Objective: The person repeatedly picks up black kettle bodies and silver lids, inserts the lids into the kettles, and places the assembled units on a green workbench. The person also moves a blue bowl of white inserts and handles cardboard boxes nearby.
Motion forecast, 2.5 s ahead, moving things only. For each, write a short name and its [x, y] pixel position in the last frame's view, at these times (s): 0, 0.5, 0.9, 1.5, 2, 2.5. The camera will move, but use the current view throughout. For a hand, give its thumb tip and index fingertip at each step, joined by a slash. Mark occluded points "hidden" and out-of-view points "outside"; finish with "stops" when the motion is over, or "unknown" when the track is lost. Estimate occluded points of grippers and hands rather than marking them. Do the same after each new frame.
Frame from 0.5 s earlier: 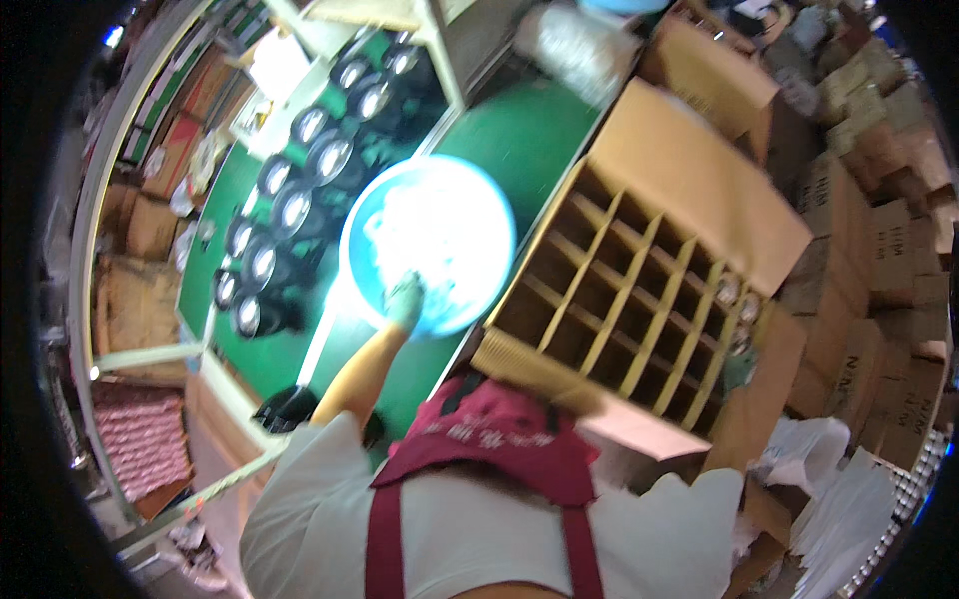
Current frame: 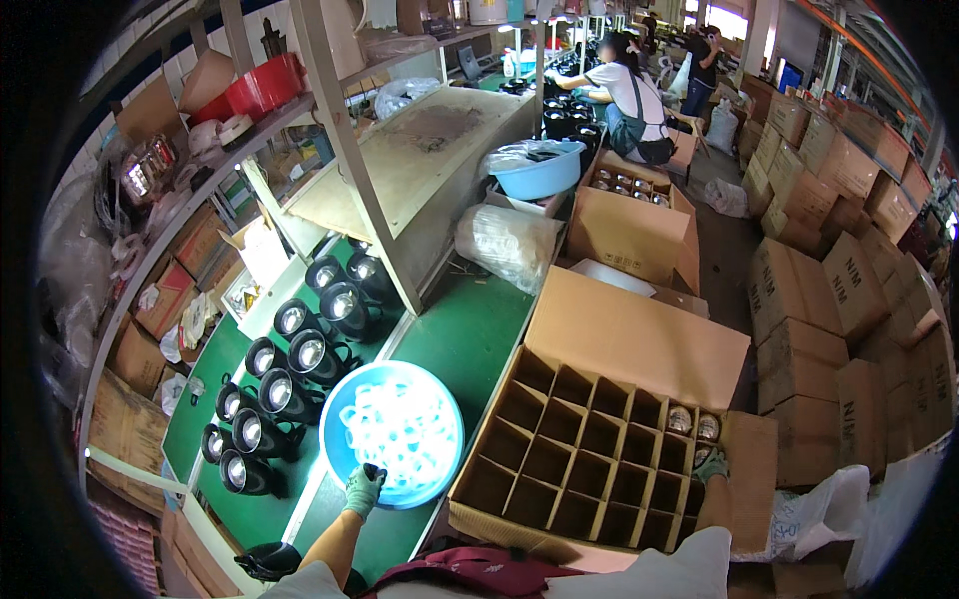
silver glass kettle liner: [704, 455] [698, 452] [708, 468] [429, 525] [382, 518] [367, 501]
white ring insert: hidden hidden [425, 464] [368, 525] [337, 519] [288, 499]
left hand: [384, 476]/[377, 475] [387, 479]/[383, 471] [408, 463]/[414, 460] [361, 515]/[366, 502] [321, 509]/[336, 502] [277, 500]/[287, 485]
right hand: [689, 467]/[714, 446] [694, 472]/[705, 449] [693, 475]/[721, 462] [451, 540]/[461, 503] [393, 514]/[379, 494] [375, 492]/[373, 488]

